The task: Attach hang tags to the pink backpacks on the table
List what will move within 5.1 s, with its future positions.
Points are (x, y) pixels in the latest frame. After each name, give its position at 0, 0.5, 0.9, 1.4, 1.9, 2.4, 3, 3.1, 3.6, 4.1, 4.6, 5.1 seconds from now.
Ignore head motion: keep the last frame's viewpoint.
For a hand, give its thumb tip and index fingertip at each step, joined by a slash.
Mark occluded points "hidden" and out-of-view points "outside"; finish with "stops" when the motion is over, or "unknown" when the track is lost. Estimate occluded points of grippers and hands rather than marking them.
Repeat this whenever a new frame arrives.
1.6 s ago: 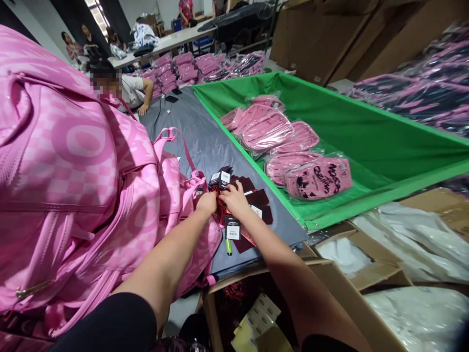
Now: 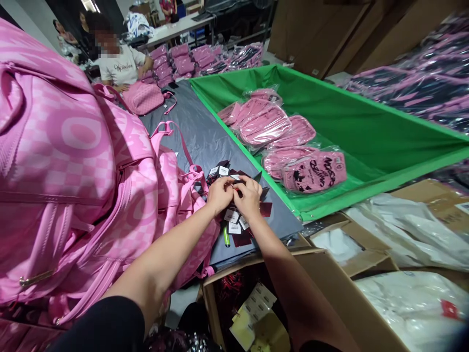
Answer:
red and black hang tag set with red string: (234, 182) (238, 182) (234, 185) (225, 225) (231, 220) (240, 202) (243, 234) (218, 253) (104, 343) outside hidden hidden
left hand: (228, 186)/(232, 182) (219, 172)/(221, 171) (213, 180)/(216, 179) (225, 197)/(223, 198) (214, 194)/(214, 194) (209, 194)/(211, 190) (242, 220)/(242, 217) (243, 266)/(249, 249) outside outside (57, 348)/(61, 349) (77, 336)/(82, 331)
right hand: (236, 190)/(232, 190) (244, 190)/(248, 177) (250, 193)/(247, 187) (238, 207)/(233, 199) (237, 209)/(234, 203) (241, 223)/(239, 218) (246, 266)/(241, 253) (237, 291)/(235, 272) outside outside (74, 321)/(77, 325) (76, 344)/(83, 328)

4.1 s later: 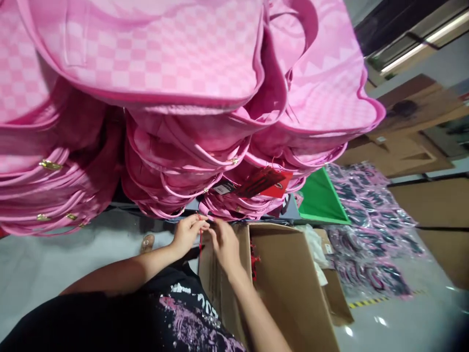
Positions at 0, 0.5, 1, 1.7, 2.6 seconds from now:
red and black hang tag set with red string: (202, 238) hidden hidden (214, 231) (218, 241)
left hand: (205, 219)/(205, 218) (206, 217)/(207, 218) (218, 215)/(218, 214) (211, 230)/(212, 231) (196, 219)/(196, 220)
right hand: (213, 227)/(208, 219) (246, 203)/(245, 206) (239, 216)/(233, 211) (216, 225)/(215, 227) (212, 210)/(212, 207)

